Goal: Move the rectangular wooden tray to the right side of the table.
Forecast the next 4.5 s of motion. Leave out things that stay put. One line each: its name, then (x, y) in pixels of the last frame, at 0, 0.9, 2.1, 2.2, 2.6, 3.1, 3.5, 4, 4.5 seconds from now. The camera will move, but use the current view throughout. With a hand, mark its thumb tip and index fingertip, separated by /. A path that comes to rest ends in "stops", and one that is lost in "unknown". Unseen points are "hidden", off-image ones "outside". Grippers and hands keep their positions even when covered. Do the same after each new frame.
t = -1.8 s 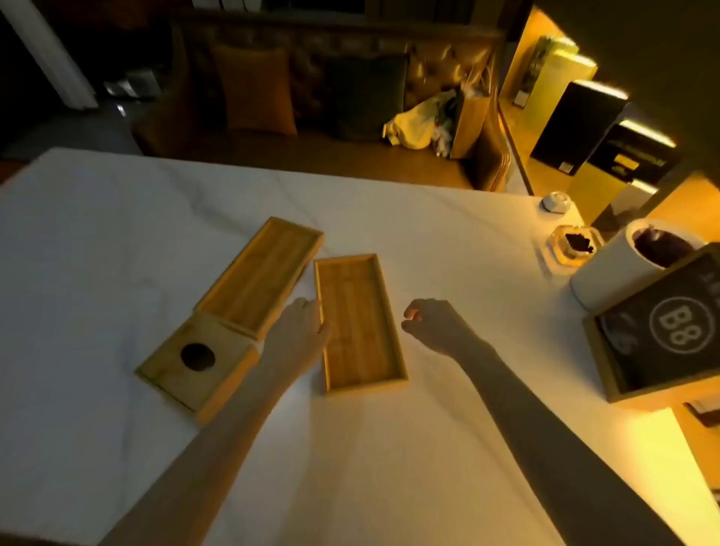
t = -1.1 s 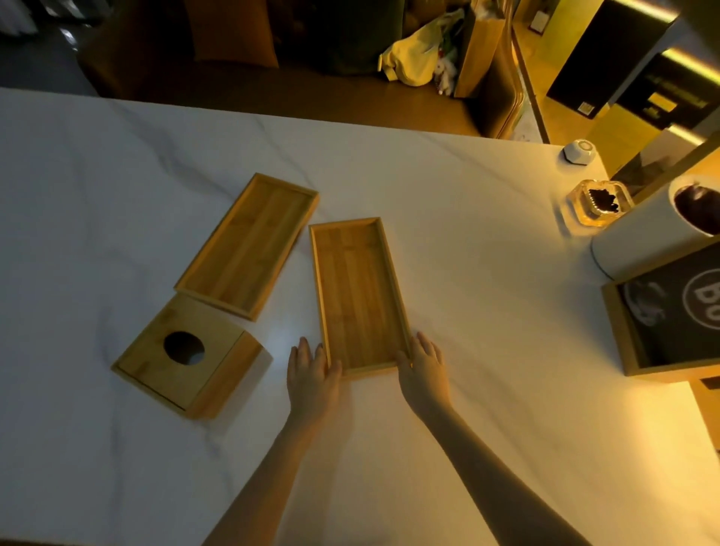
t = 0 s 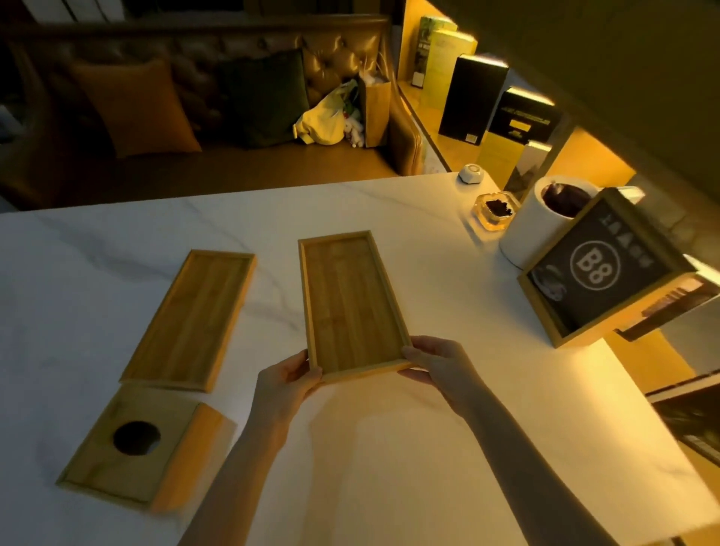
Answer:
rectangular wooden tray: (352, 304) (486, 292) stops
left hand: (319, 372)/(319, 351) (471, 338)/(461, 322) (473, 339)/(461, 325) (474, 341)/(462, 327) (478, 352)/(464, 328) (488, 360)/(474, 328) (494, 361)/(480, 329) (497, 362)/(480, 328) (501, 358)/(483, 327)
right hand: (400, 348)/(399, 342) (538, 335)/(530, 331) (539, 343)/(543, 324) (539, 345)/(543, 324) (536, 366)/(540, 336) (525, 381)/(529, 346) (535, 376)/(537, 340) (538, 373)/(538, 339) (533, 381)/(534, 350)

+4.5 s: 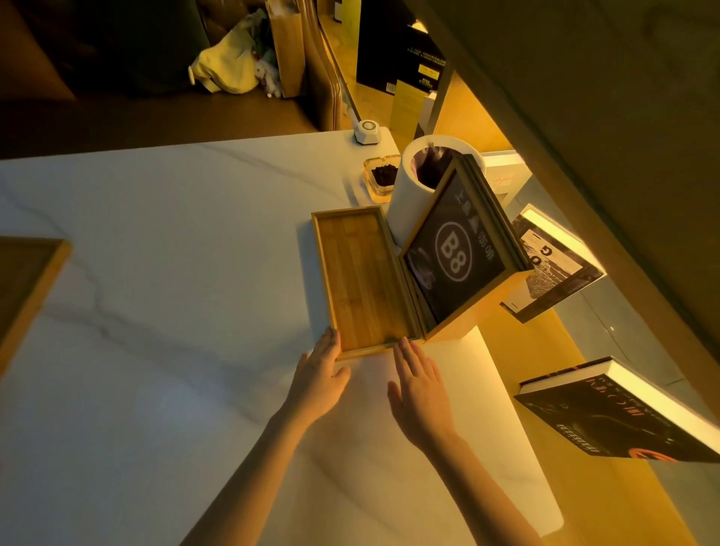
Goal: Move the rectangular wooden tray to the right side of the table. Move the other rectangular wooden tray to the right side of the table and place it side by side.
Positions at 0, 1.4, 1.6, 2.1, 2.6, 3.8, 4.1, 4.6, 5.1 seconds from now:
rectangular wooden tray: (22, 290) (22, 290) (22, 290) (21, 323) (13, 296) (258, 278) (267, 286) (274, 289) (275, 291)
left hand: (352, 362)/(339, 324) outside outside outside outside (178, 337)/(187, 316) (196, 337)/(201, 317) (214, 345)/(212, 320) (218, 352)/(211, 329)
right hand: (388, 386)/(395, 349) outside outside/(5, 356) outside outside (286, 331)/(287, 319) (296, 334)/(301, 321) (303, 336)/(306, 322) (310, 342)/(307, 335)

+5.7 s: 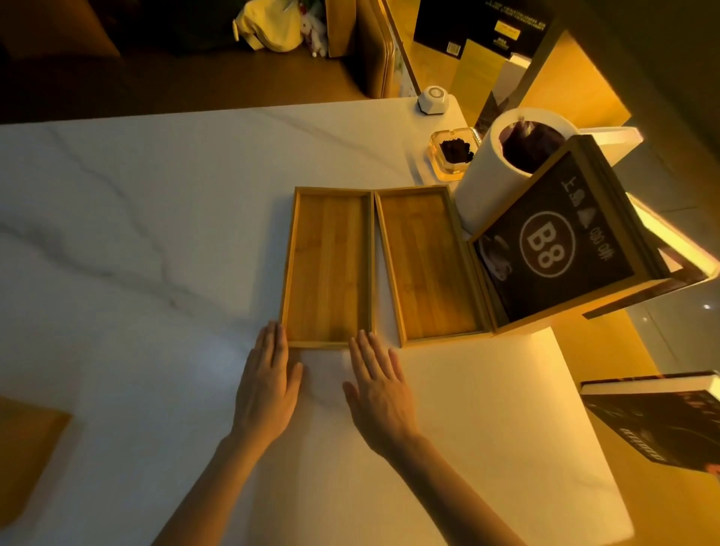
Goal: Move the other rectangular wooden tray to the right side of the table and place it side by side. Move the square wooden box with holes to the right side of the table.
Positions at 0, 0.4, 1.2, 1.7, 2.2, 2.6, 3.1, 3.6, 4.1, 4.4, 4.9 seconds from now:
rectangular wooden tray: (330, 267) (334, 268) (344, 271) stops
left hand: (301, 359)/(279, 323) (309, 363)/(286, 328) (327, 370)/(303, 333) (325, 372)/(305, 335) (383, 393)/(373, 342) (379, 391)/(373, 343) (379, 389)/(374, 342) (383, 382)/(376, 337) (348, 358)/(346, 338) (165, 365)/(183, 360) outside
right hand: (340, 376)/(351, 333) (347, 388)/(362, 349) (371, 388)/(380, 347) (384, 364)/(391, 328) (424, 367)/(449, 334) (421, 363)/(451, 332) (423, 365)/(448, 329) (423, 367)/(445, 331) (391, 344)/(394, 333) (247, 332)/(265, 342) outside

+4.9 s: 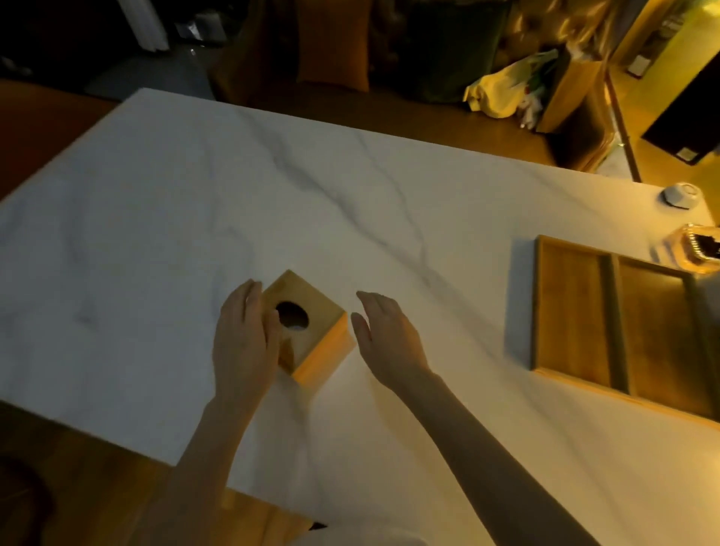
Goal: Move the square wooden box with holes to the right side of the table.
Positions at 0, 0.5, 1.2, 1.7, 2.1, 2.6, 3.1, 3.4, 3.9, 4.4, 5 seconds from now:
square wooden box with oval hole: (298, 324) (293, 326) (429, 297) (669, 397) outside outside outside outside outside outside outside
left hand: (271, 313)/(256, 287) (246, 324)/(254, 326) (386, 289)/(382, 309) (643, 375)/(619, 387) (710, 457)/(679, 460) (705, 480)/(664, 441) outside/(704, 442) outside/(707, 463) outside outside outside
right hand: (355, 310)/(361, 287) (313, 328)/(331, 315) (481, 313)/(486, 296) outside outside outside outside outside outside outside outside

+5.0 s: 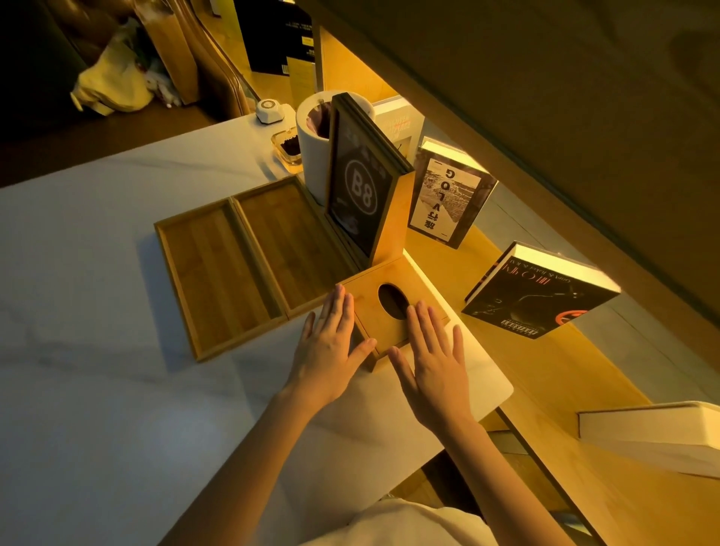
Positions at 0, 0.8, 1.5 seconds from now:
square wooden box with oval hole: (391, 307) (413, 286) (412, 287)
left hand: (375, 337)/(348, 287) (398, 314)/(372, 268) (367, 284)/(352, 258)
right hand: (388, 345)/(410, 302) (411, 320)/(432, 281) (381, 292)/(377, 279)

